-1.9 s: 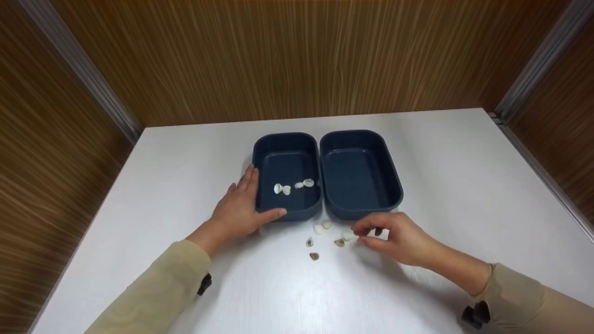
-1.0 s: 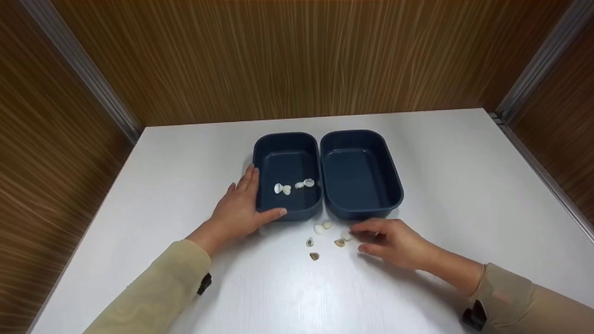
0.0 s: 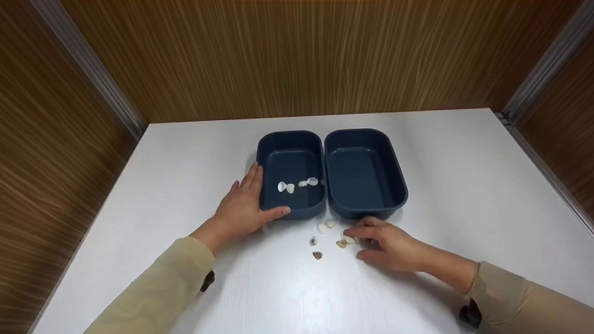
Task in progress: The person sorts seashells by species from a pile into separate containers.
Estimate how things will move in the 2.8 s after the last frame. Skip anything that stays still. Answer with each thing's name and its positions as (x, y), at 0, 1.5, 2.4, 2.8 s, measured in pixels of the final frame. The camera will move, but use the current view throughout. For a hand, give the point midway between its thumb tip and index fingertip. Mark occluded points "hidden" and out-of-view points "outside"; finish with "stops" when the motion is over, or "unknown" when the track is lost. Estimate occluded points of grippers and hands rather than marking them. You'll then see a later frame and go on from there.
white seashell: (349, 238) (357, 252) (345, 222) (328, 185)
right hand: (356, 242) (361, 252) (351, 221) (336, 186)

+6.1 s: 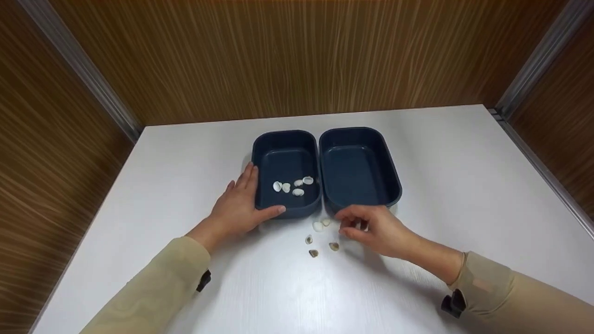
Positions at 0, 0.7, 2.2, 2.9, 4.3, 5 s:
white seashell: (326, 222) (326, 222) (328, 236) (329, 238) (331, 236) (331, 232)
right hand: (343, 225) (337, 227) (336, 237) (336, 238) (338, 239) (338, 233)

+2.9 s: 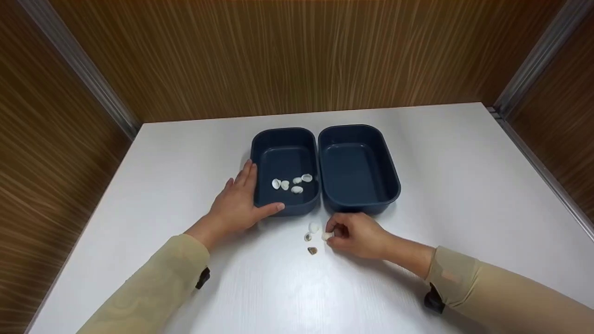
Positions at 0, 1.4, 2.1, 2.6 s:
white seashell: (328, 236) (330, 233) (330, 230) (315, 187)
right hand: (335, 235) (336, 236) (336, 230) (322, 189)

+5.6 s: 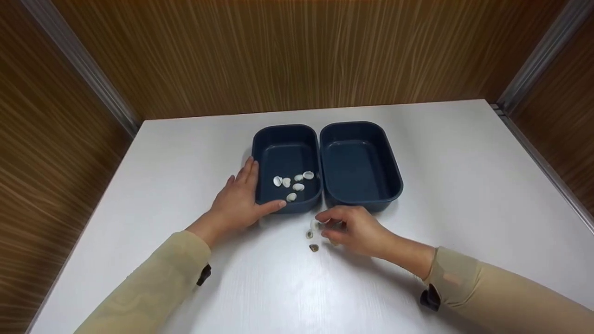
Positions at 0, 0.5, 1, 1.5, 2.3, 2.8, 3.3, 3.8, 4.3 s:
white seashell: (315, 225) (315, 225) (313, 225) (314, 229) (317, 231) (317, 231) (317, 230) (314, 228) (308, 194)
right hand: (326, 224) (322, 225) (319, 227) (321, 229) (321, 230) (322, 230) (323, 229) (319, 227) (314, 195)

